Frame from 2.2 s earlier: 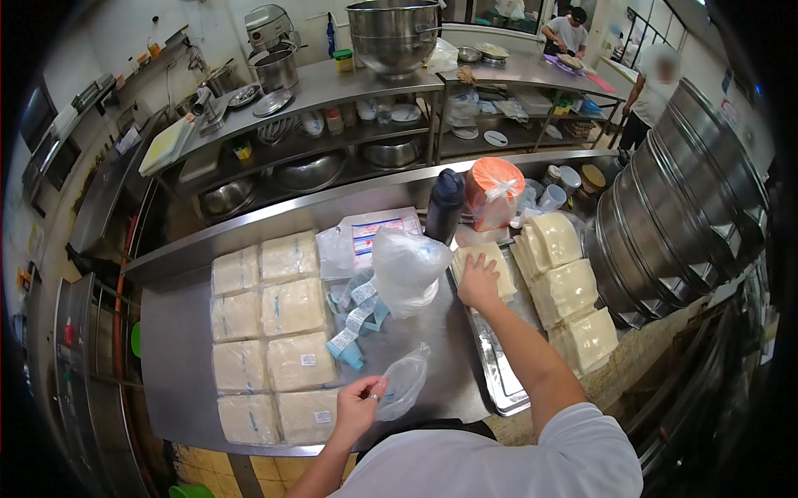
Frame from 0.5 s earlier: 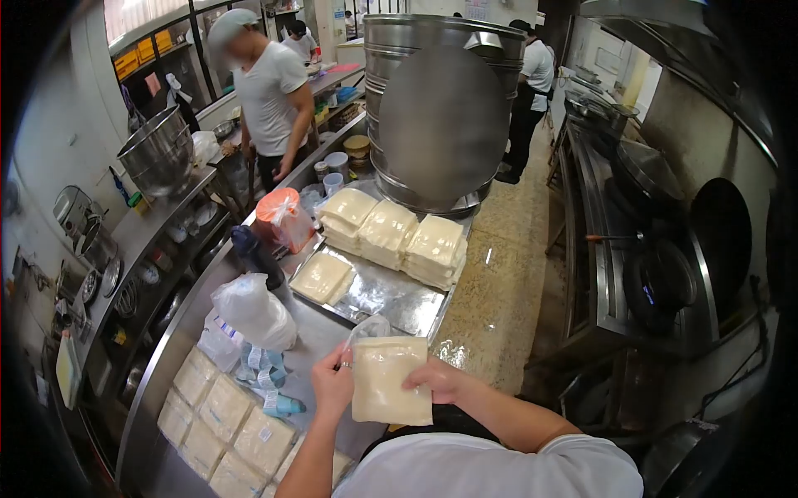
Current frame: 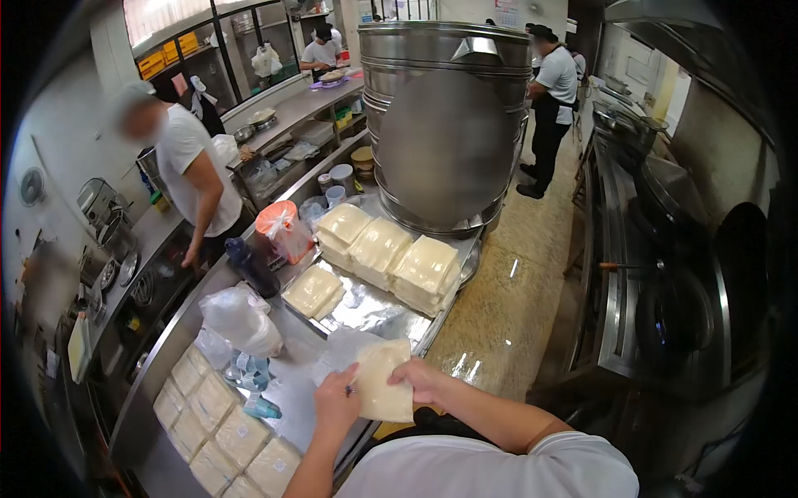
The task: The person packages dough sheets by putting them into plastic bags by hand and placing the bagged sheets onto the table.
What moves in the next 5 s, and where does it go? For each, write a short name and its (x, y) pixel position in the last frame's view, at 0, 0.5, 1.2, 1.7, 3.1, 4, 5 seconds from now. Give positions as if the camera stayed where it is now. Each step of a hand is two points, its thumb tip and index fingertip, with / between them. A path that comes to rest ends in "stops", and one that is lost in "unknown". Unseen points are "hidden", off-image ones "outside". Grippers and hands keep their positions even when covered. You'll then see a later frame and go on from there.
stack of pale dough sheets: (384, 380) (380, 362) (319, 385) (311, 386) (312, 383) (307, 390) (310, 413)
clear plastic bag: (343, 355) (353, 355) (268, 393) (297, 387) (299, 389) (317, 391) (319, 411)
left hand: (354, 385)/(355, 367) (350, 384)/(341, 383) (300, 376)/(301, 367) (301, 415)/(297, 420) (330, 405)/(324, 404) (284, 409)/(286, 411) (278, 392)/(289, 398)
right hand: (389, 381)/(375, 367) (385, 357)/(377, 346) (306, 404)/(299, 381) (321, 388)/(314, 377) (318, 388)/(315, 388) (317, 388)/(309, 381) (315, 420)/(311, 407)

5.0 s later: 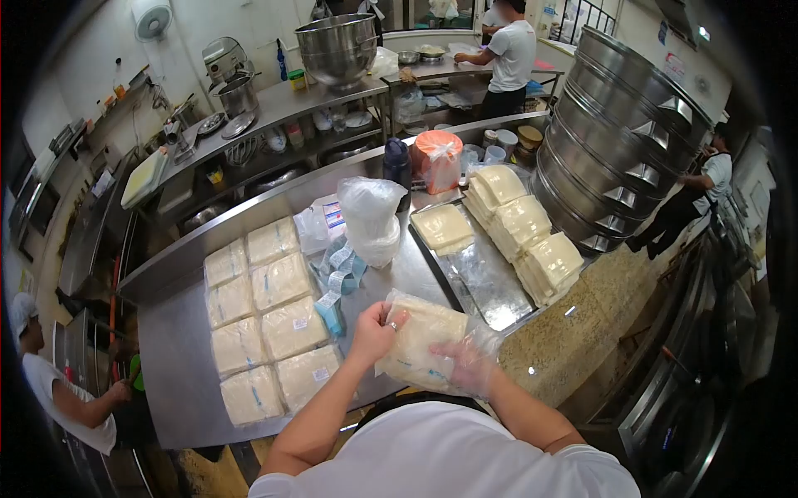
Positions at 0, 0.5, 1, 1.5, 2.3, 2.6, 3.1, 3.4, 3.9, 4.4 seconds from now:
stack of pale dough sheets: (421, 340) (422, 344) (422, 317) (390, 317) (399, 336) (392, 331) (371, 331) (350, 355) (293, 326) (292, 327)
clear plastic bag: (431, 342) (430, 345) (430, 321) (394, 325) (400, 343) (393, 333) (371, 330) (350, 355) (293, 326) (292, 327)
left hand: (398, 305)/(402, 315) (396, 309)/(401, 321) (367, 347)/(369, 365) (389, 368)/(370, 352) (384, 383)/(383, 370) (417, 374)/(408, 340) (363, 330)/(369, 326) (309, 350)/(334, 346) (269, 339)/(260, 334) (284, 349)/(274, 335)
right hand: (430, 349)/(423, 334) (433, 347)/(423, 334) (437, 327)/(432, 308) (409, 375)/(401, 351) (438, 360)/(430, 351) (418, 329)/(429, 311) (366, 296)/(376, 283) (336, 322)/(348, 326) (311, 324)/(319, 314) (319, 334)/(318, 320)

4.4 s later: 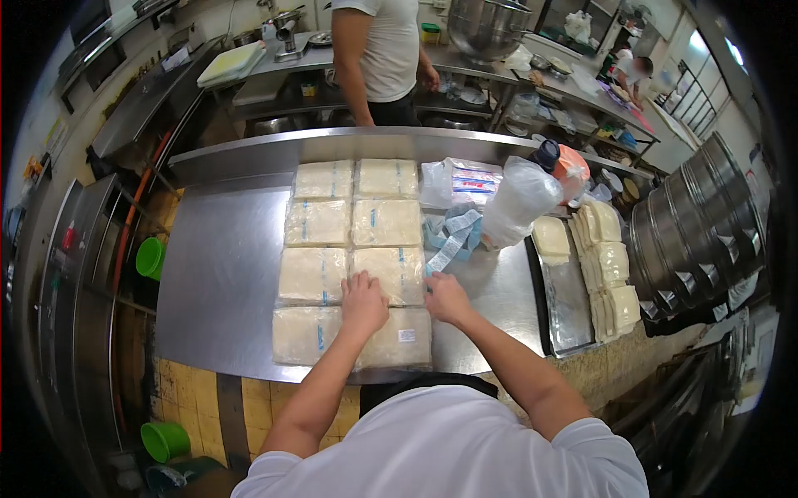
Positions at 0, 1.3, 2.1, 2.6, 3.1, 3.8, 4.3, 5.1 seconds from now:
stack of pale dough sheets: (550, 237) (550, 237) (550, 237) (550, 236) (592, 221) (545, 334) (536, 336) (537, 321)
clear plastic bag: hidden (540, 299) (535, 293) (537, 302) (524, 282) (536, 277) (523, 301) (549, 340)
left hand: (384, 299)/(375, 279) (531, 305)/(527, 306) (522, 289)/(522, 295) (527, 299)/(524, 300) (513, 278)/(510, 283) (536, 285)/(531, 283) (512, 330)/(516, 318) (567, 307)/(566, 297)
right hand: (427, 295)/(428, 280) (581, 287)/(575, 290) (553, 255)/(553, 226) (554, 242)/(549, 226) (610, 214)/(602, 208) (559, 344)/(550, 318) (545, 343)/(545, 321) (532, 334)/(535, 318)

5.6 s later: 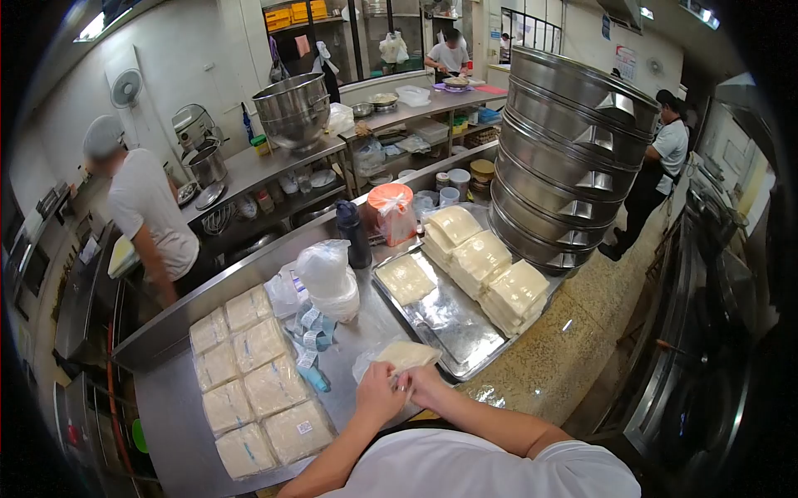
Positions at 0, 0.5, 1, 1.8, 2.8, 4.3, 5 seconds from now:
stack of pale dough sheets: (407, 360) (385, 362) (369, 366) (359, 384) (367, 382) (369, 384) (364, 397)
clear plastic bag: (378, 367) (376, 362) (361, 364) (351, 385) (380, 385) (383, 385) (374, 397)
left hand: (404, 374)/(395, 371) (382, 386)/(376, 389) (390, 404)/(386, 406) (396, 375)/(394, 373) (335, 399)/(341, 404) (345, 394)/(347, 396) (352, 389)/(355, 387)
right hand: (401, 370)/(396, 355) (384, 355)/(379, 343) (375, 366)/(368, 365) (368, 387)/(366, 378) (380, 380)/(370, 373) (375, 388)/(372, 379) (372, 384)/(368, 377)

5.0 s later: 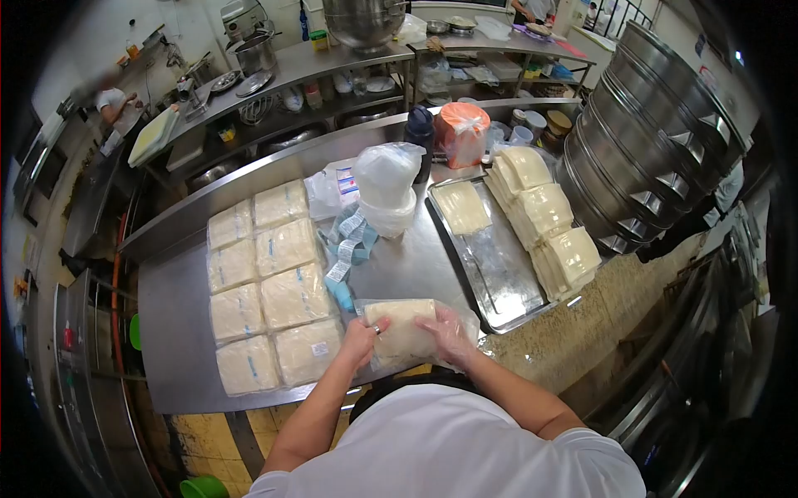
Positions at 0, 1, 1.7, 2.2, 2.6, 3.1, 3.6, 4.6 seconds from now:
stack of pale dough sheets: (401, 331) (412, 325) (420, 340) (414, 341) (406, 321) (403, 317) (408, 301) (392, 307)
clear plastic bag: (411, 332) (423, 327) (428, 340) (428, 342) (420, 324) (412, 320) (408, 299) (392, 308)
left hand: (388, 319)/(390, 315) (402, 325)/(399, 323) (407, 333)/(404, 334) (401, 330)/(398, 331) (402, 297)/(388, 295) (431, 368)/(438, 338) (386, 312)/(390, 314) (426, 357)/(421, 333)
right hand: (416, 319)/(411, 309) (445, 307)/(447, 304) (454, 325)/(455, 328) (466, 338)/(470, 345) (491, 351)/(493, 355) (501, 348)/(502, 351) (435, 280)/(434, 280) (427, 299)/(432, 281)

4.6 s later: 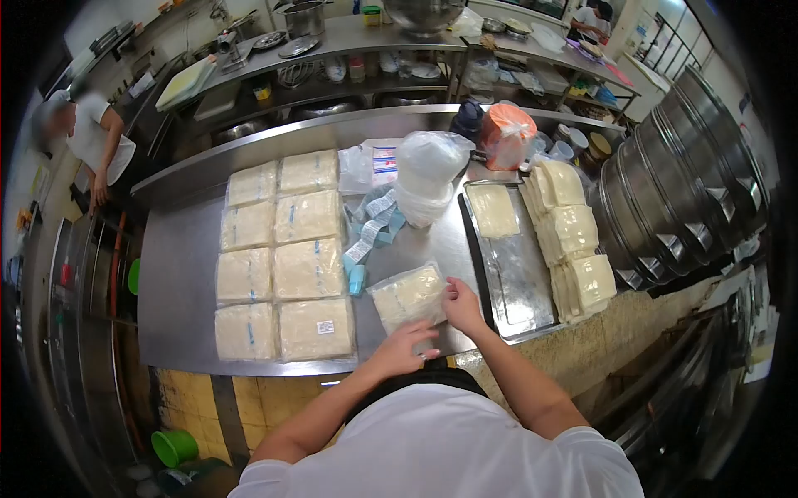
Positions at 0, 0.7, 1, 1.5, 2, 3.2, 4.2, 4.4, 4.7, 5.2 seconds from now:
stack of pale dough sheets: (409, 299) (416, 330) (377, 336) (287, 314) (310, 329) stops
clear plastic bag: (409, 300) (415, 328) (377, 336) (285, 315) (310, 329) stops
stack of pale dough sheets: (493, 210) (493, 210) (493, 210) (493, 210) (493, 210) (493, 210) (494, 212) (494, 210) (494, 206) (506, 200)
clear plastic bag: hidden hidden hidden hidden hidden (424, 137) (425, 270) (405, 280) (401, 289) (406, 287)
left hand: (435, 356)/(434, 330) (395, 300)/(413, 308) (362, 343)/(383, 333) (251, 324)/(278, 302) (285, 338)/(278, 329) (339, 331)/(320, 309) (409, 275)/(415, 278) (387, 290)/(394, 293) (385, 299)/(392, 301) (391, 299)/(397, 301)
right hand: (444, 297)/(452, 279) (401, 303)/(412, 289) (370, 315)/(369, 306) (321, 317)/(319, 307) (335, 328)/(339, 318) (435, 83)/(437, 90) (505, 197)/(515, 202) (497, 193)/(502, 199) (499, 193)/(499, 194) (512, 198)/(511, 190)

